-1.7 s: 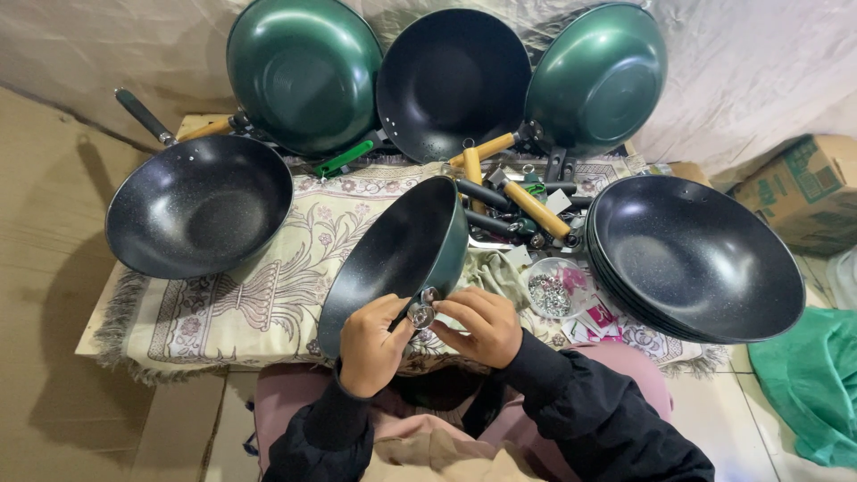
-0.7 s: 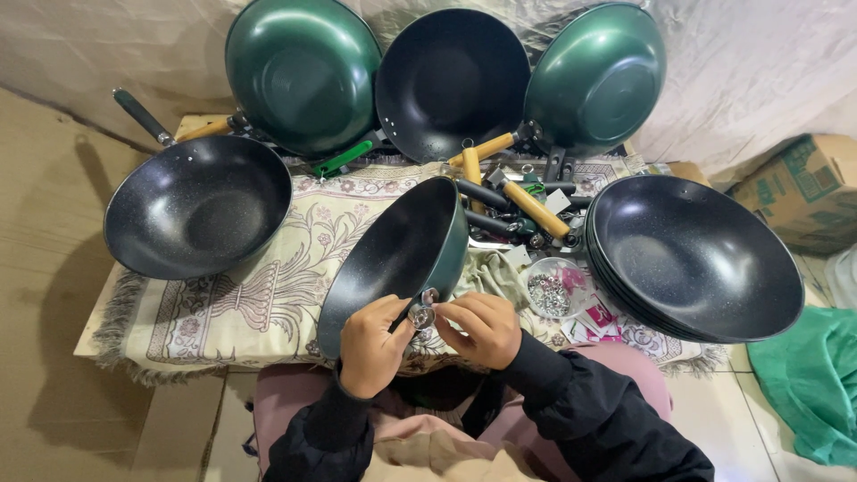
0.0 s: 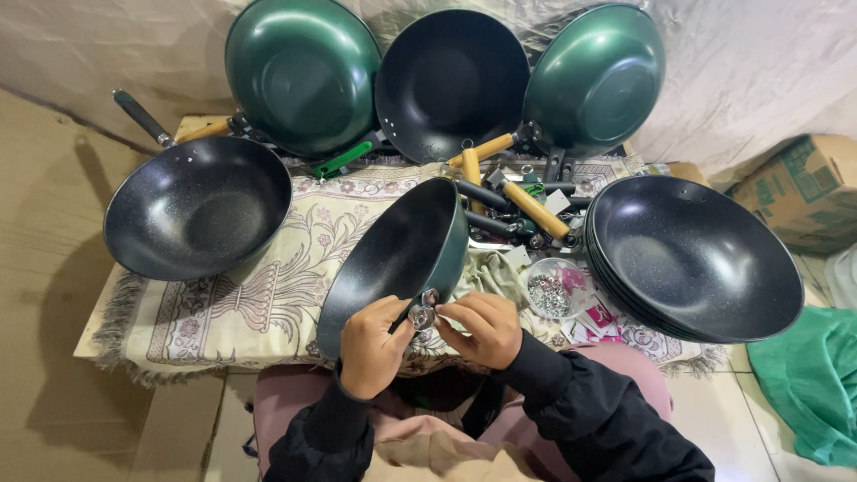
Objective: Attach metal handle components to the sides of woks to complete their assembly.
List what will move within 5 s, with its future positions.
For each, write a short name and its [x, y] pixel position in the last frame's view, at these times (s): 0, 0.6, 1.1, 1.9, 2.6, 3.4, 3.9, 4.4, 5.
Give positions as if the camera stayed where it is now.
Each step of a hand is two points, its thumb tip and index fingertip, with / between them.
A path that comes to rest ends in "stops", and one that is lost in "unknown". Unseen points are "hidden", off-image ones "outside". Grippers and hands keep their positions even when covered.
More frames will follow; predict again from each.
left hand: [417, 305]/[422, 315] [414, 304]/[422, 315] [413, 302]/[422, 313] [418, 307]/[415, 325] [422, 310]/[420, 322] [423, 312]/[431, 305] stops

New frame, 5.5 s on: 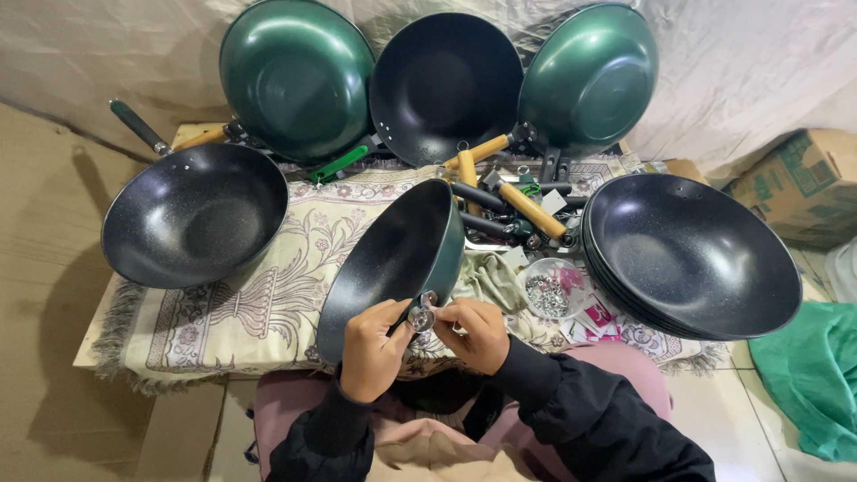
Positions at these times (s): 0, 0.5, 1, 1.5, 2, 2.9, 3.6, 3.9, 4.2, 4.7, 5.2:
metal handle bracket: [422, 315] [421, 315] [424, 314] [424, 310] [424, 311] [424, 314] [429, 315] [454, 323] [478, 315] hidden hidden
left hand: [420, 312]/[430, 305] [416, 313]/[419, 304] [419, 313]/[421, 304] [417, 310]/[418, 308] [418, 311]/[421, 305] [417, 313]/[421, 307] [423, 314]/[424, 307] [439, 327]/[443, 316] [461, 327]/[463, 310] [462, 311]/[464, 302] [503, 299]/[509, 285]
right hand: [434, 320]/[438, 317] [433, 322]/[435, 312] [434, 321]/[436, 315] [434, 316]/[435, 311] [434, 318]/[434, 310] [435, 323]/[438, 313] [437, 319]/[448, 317] [470, 264]/[477, 287] [478, 259]/[484, 273] [479, 260]/[484, 271] [513, 247]/[513, 241]

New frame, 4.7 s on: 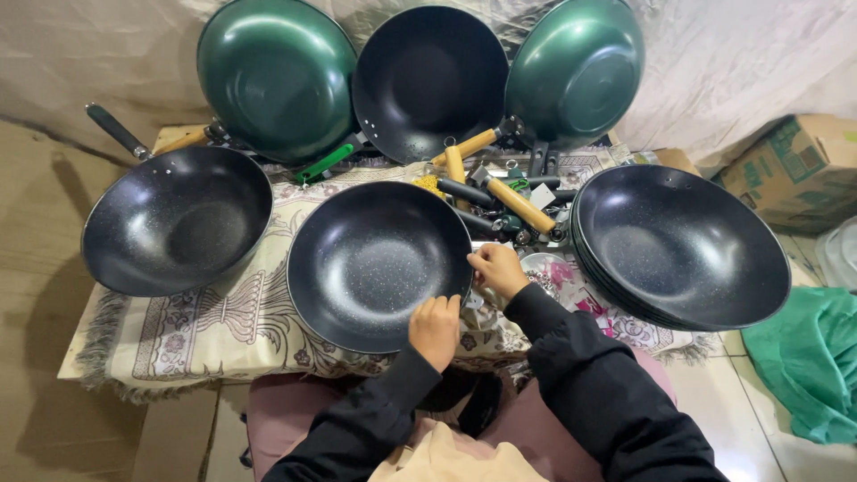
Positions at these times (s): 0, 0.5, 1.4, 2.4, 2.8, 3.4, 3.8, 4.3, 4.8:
small silver screw: hidden hidden hidden hidden hidden [485, 248] [458, 262] [450, 264] [452, 270]
left hand: [454, 310]/[455, 301] [493, 298]/[499, 283] [529, 268]/[524, 282] [538, 268]/[533, 280] [544, 259]/[536, 263] [485, 255]/[484, 246] [457, 266]/[455, 259] [450, 268]/[446, 263] [452, 272]/[447, 269]
right hand: [470, 258]/[475, 268] [503, 244]/[503, 238] [538, 277]/[536, 281] [544, 267]/[540, 275] [538, 257]/[534, 261] [488, 256]/[482, 256] [460, 263]/[457, 269] [452, 267]/[452, 269] [453, 271]/[452, 274]

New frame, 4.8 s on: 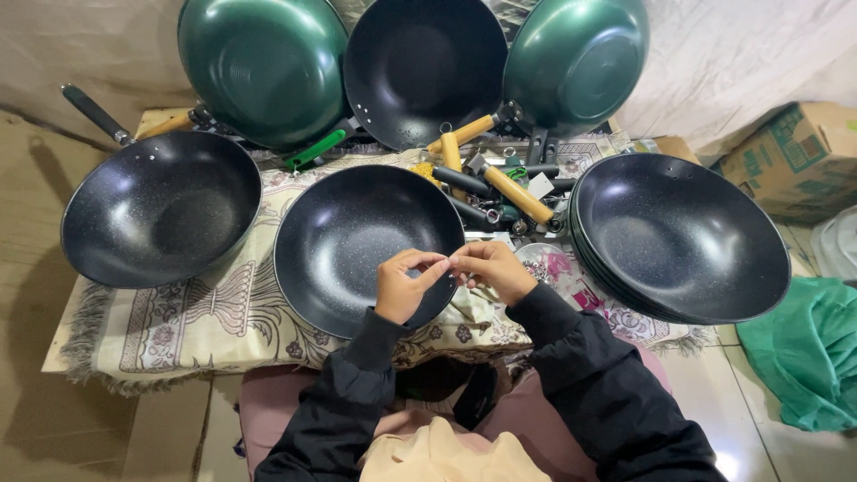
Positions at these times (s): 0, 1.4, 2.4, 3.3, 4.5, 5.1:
small silver screw: [449, 260] [450, 280] [451, 279] hidden [452, 278] [452, 278]
left hand: [449, 262]/[444, 259] [443, 283]/[443, 284] [445, 282]/[448, 280] [482, 269]/[485, 264] [535, 270]/[533, 272] [535, 268]/[533, 270]
right hand: [450, 261]/[449, 264] [462, 275]/[465, 237] [461, 276]/[465, 237] [506, 251]/[504, 235] [543, 263]/[541, 267] [544, 265]/[538, 268]

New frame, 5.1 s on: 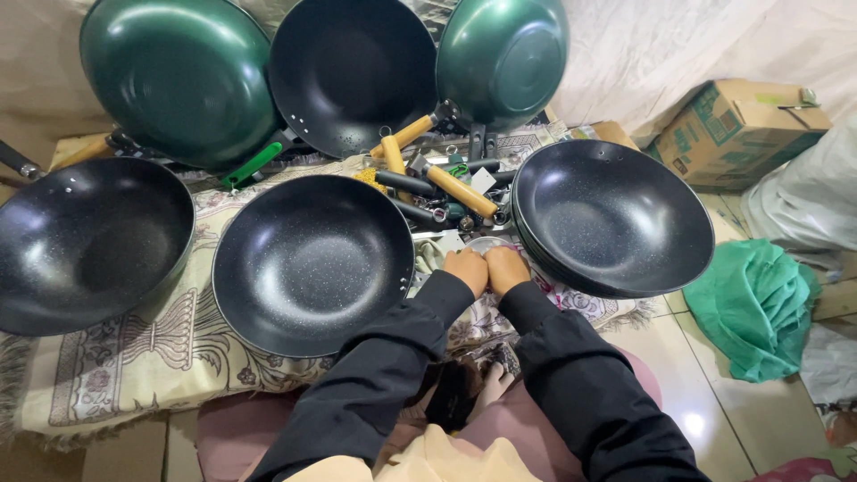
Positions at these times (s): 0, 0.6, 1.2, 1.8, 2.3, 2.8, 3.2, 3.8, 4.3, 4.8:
green wok with black interior: [312, 265] [312, 265] [312, 265] [312, 265] [312, 265] [312, 265] [312, 265] [314, 272] [297, 268] [295, 263]
small silver nut: hidden hidden hidden [401, 279] [388, 278] [388, 276] [403, 272] [408, 273] [395, 272] [378, 271]
left hand: [483, 267]/[482, 269] [481, 268]/[481, 269] [459, 274]/[468, 266] [403, 289]/[399, 281] [387, 282]/[383, 278] [384, 278]/[383, 277] [393, 289]/[394, 278] [397, 318]/[400, 297] [377, 300]/[378, 275] [367, 295]/[363, 270]
right hand: [491, 263]/[487, 267] [488, 258]/[485, 264] [469, 262]/[476, 261] [408, 284]/[406, 280] [392, 281]/[392, 279] [390, 280]/[389, 276] [401, 273]/[404, 269] [406, 272]/[412, 273] [412, 246]/[410, 239] [383, 272]/[389, 262]

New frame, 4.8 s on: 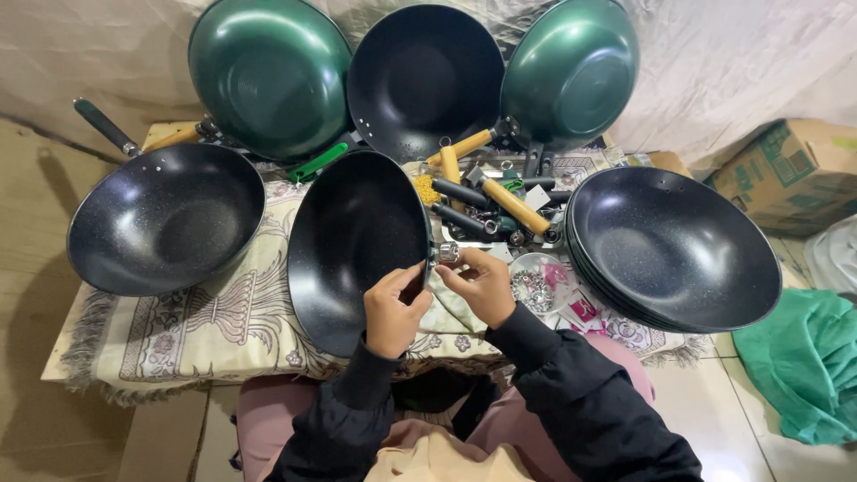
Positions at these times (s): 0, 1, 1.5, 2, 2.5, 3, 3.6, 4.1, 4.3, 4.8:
right hand: [442, 269]/[447, 260] [437, 271]/[437, 265] [435, 273]/[437, 263] [435, 273]/[436, 268] [435, 274]/[439, 262] [434, 272]/[435, 267] stops

